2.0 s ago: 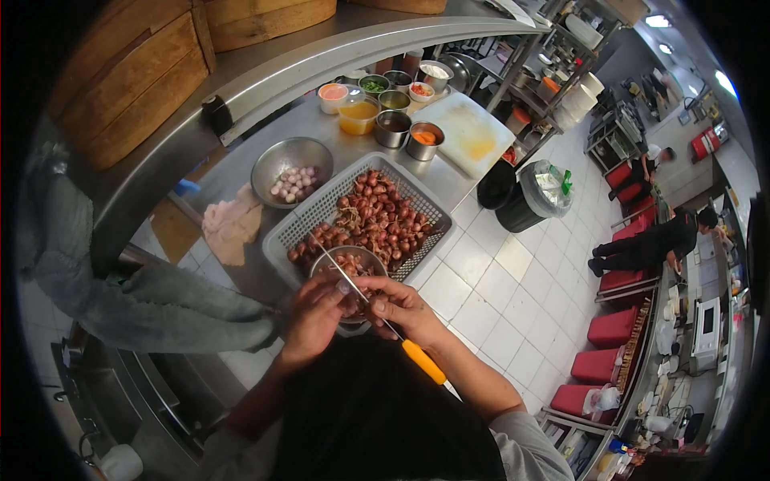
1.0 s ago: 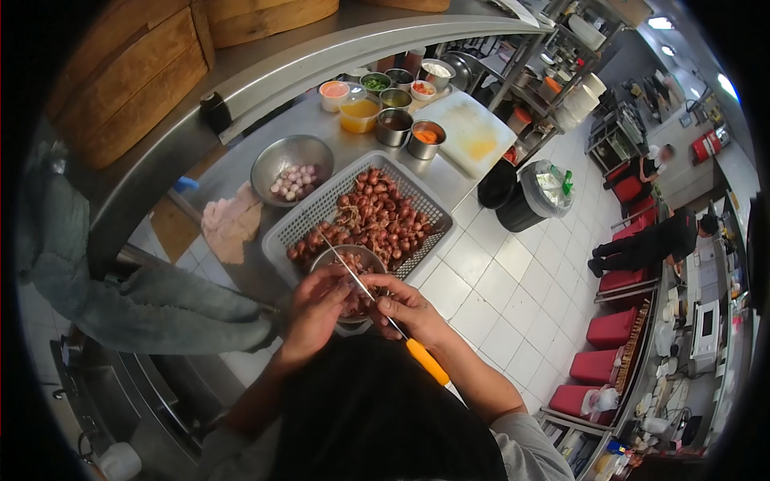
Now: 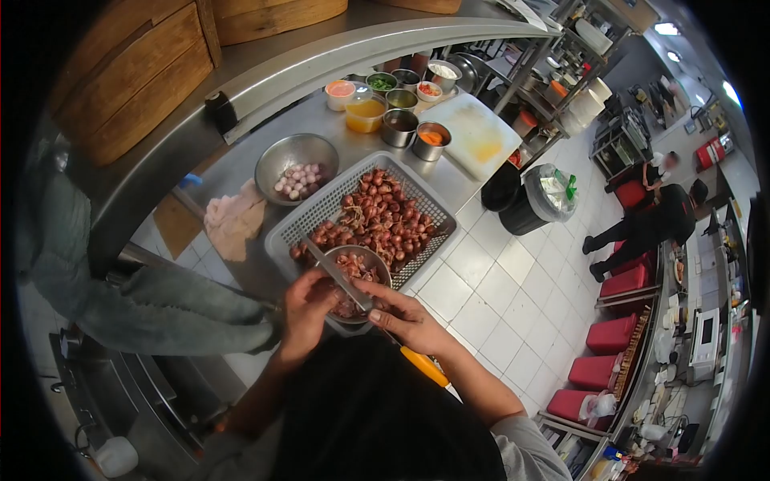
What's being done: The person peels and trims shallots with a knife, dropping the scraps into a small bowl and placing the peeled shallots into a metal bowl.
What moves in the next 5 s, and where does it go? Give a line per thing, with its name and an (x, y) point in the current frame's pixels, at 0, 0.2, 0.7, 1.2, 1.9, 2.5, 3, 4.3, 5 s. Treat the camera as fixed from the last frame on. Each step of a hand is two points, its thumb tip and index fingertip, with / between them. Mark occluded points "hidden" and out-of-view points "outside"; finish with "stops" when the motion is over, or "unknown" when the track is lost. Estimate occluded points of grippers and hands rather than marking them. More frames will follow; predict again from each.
knife with orange handle: (375, 313) (365, 313) (380, 317) (391, 309) (383, 319) (394, 322) (400, 313) (392, 302) (367, 304)
shallot: (338, 290) (337, 295) (345, 291) (349, 288) (346, 288) (303, 258) (290, 179) hidden hidden
shallot: hidden hidden hidden hidden hidden hidden hidden (339, 261) (345, 294)
left hand: (339, 290)/(335, 271) (344, 298)/(338, 277) (343, 296)/(341, 277) (339, 288)/(342, 276) (340, 290)/(346, 272) (298, 260)/(298, 249) (291, 180)/(286, 173) (342, 260)/(346, 247) (347, 291)/(344, 269)
right hand: (369, 317)/(359, 280) (365, 324)/(358, 284) (376, 309)/(357, 287) (390, 294)/(371, 276) (380, 306)/(364, 282) (380, 297)/(374, 269) (394, 299)/(380, 288) (391, 308)/(386, 276) (365, 318)/(371, 281)

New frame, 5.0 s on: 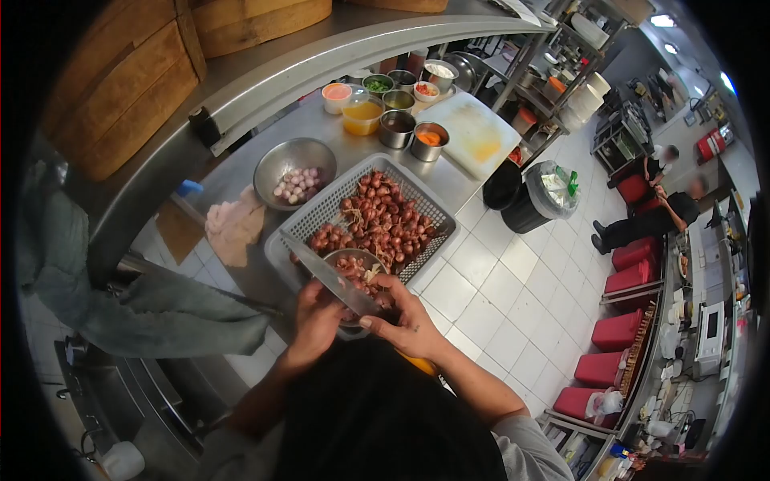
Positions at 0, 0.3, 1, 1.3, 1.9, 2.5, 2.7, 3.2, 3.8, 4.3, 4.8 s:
knife with orange handle: (365, 308) (361, 305) (393, 320) (369, 313) (358, 313) (383, 311) (382, 315) (393, 321) (360, 312) stops
shallot: (343, 298) (343, 300) (335, 282) (335, 292) (338, 307) (355, 297) (356, 297) (335, 279) (338, 288) (339, 297) (337, 299)
left hand: (344, 294)/(341, 273) (352, 302)/(351, 284) (324, 288)/(328, 272) (334, 292)/(333, 274) (342, 305)/(340, 287) (350, 300)/(351, 282) (352, 299)/(351, 281) (331, 287)/(326, 273) (330, 289)/(338, 270) stops
right hand: (363, 322)/(368, 284) (359, 311)/(371, 293) (377, 295)/(375, 292) (365, 321)/(364, 281) (357, 327)/(365, 296) (377, 291)/(378, 293) (373, 293)/(375, 296) (377, 289)/(381, 287) (360, 319)/(355, 279) (359, 324)/(356, 280) (357, 324)/(355, 283)

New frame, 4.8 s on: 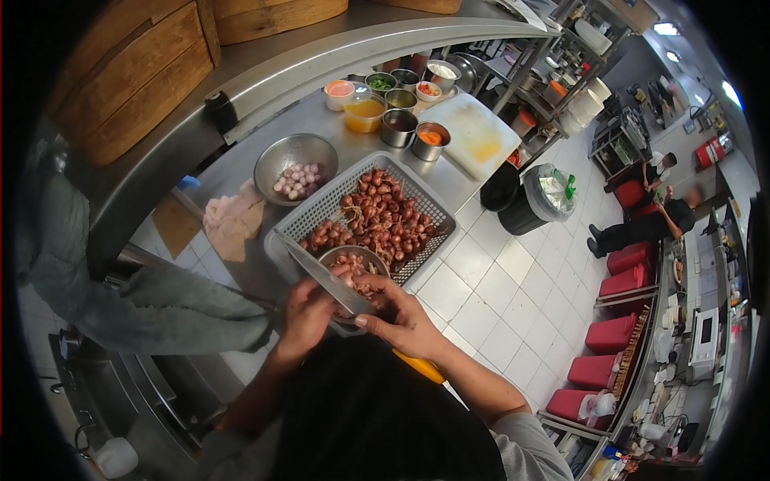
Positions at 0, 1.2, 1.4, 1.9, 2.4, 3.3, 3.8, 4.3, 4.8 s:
knife with orange handle: (361, 308) (357, 315) (357, 315) (384, 307) (393, 309) (382, 318) (388, 315) (379, 316) (380, 315)
right hand: (360, 321)/(358, 279) (358, 329)/(356, 288) (358, 328)/(354, 290) (385, 301)/(365, 280) (387, 293)/(371, 271) (375, 307)/(362, 275) stops

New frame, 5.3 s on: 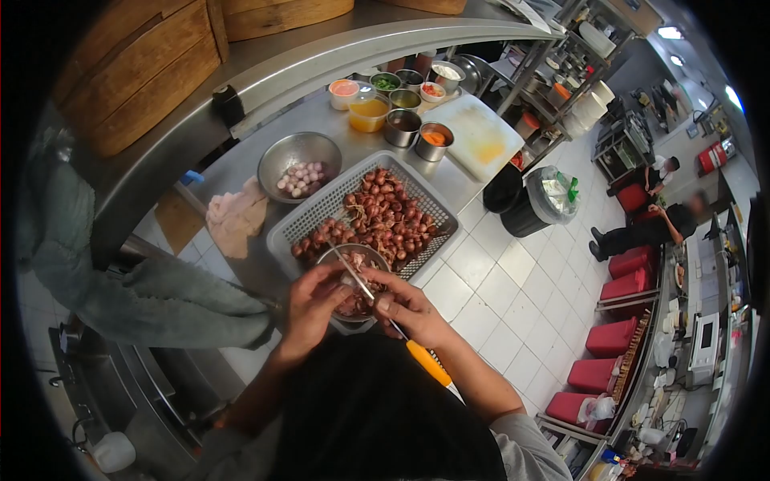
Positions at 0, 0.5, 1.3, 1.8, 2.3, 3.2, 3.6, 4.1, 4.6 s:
knife with orange handle: (387, 315) (377, 311) (377, 317) (386, 316) (379, 313) (406, 308) (419, 315) (415, 312) (407, 312)
shallot: (348, 281) (345, 284) (345, 281) (344, 283) (344, 281) (286, 176) hidden hidden hidden
left hand: (347, 287)/(345, 266) (343, 291)/(342, 270) (339, 287)/(337, 266) (336, 285)/(344, 269) (338, 282)/(340, 268) (291, 176)/(284, 168) (327, 215)/(327, 213) (332, 231)/(330, 224) (327, 232)/(331, 226)
right hand: (380, 305)/(364, 271) (375, 306)/(359, 276) (372, 311)/(360, 272) (377, 303)/(359, 275) (374, 304)/(360, 270) (400, 288)/(391, 268) (416, 295)/(406, 279) (414, 297)/(401, 283) (404, 301)/(391, 287)

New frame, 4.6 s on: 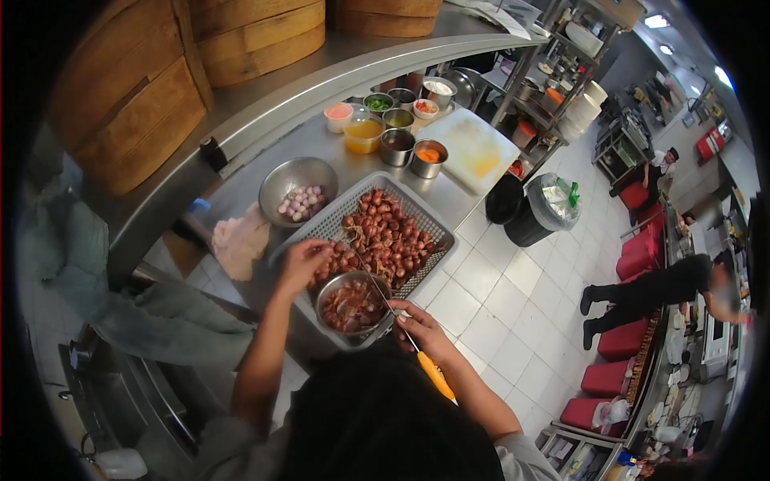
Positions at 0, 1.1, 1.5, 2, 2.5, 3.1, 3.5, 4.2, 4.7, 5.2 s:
knife with orange handle: (403, 328) (361, 317) (361, 314) (383, 309) (373, 327) (355, 322) (356, 315) (369, 314) (388, 329) (362, 328)
shallot: (327, 250) (338, 308) (349, 316) (355, 305) (341, 303) (339, 317) (344, 318) (352, 307) (333, 298) (336, 308)
left hand: (326, 254)/(330, 248) (340, 305)/(340, 285) (354, 317)/(356, 301) (346, 309)/(350, 294) (336, 306)/(336, 288) (342, 313)/(341, 294) (352, 320)/(351, 302) (348, 308)/(345, 292) (329, 303)/(328, 290) (326, 301)/(337, 287)
right hand: (399, 317)/(387, 305) (361, 334)/(361, 294) (362, 321)/(371, 302) (381, 297)/(380, 299) (368, 323)/(366, 302) (354, 337)/(360, 302) (354, 326)/(367, 307) (366, 300)/(368, 304) (373, 297)/(378, 298) (358, 331)/(353, 293)

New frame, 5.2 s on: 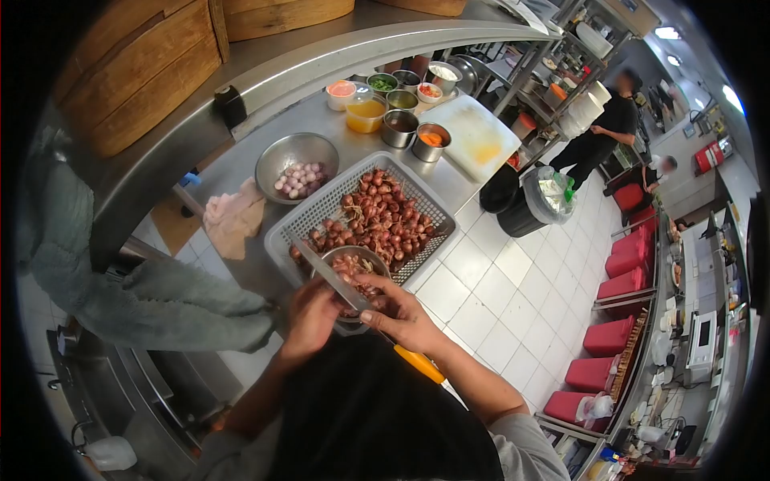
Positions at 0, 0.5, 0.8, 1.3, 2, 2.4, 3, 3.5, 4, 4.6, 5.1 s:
knife with orange handle: (367, 311) (361, 309) (360, 309) (381, 312) (371, 311) (368, 312) (383, 312) (368, 312) (369, 315) (371, 315) (378, 316)
left hand: (328, 282)/(340, 268) (333, 287)/(345, 276) (333, 290)/(342, 277) (342, 294)/(349, 277) stops
right hand: (363, 315)/(358, 274) (360, 320)/(357, 284) (358, 320)/(360, 292) (377, 301)/(368, 292) (368, 314)/(361, 284) (366, 314)/(360, 274) (381, 302)/(369, 278) (369, 315)/(364, 274) (371, 314)/(360, 277) (369, 317)/(360, 274) (376, 311)/(359, 278)

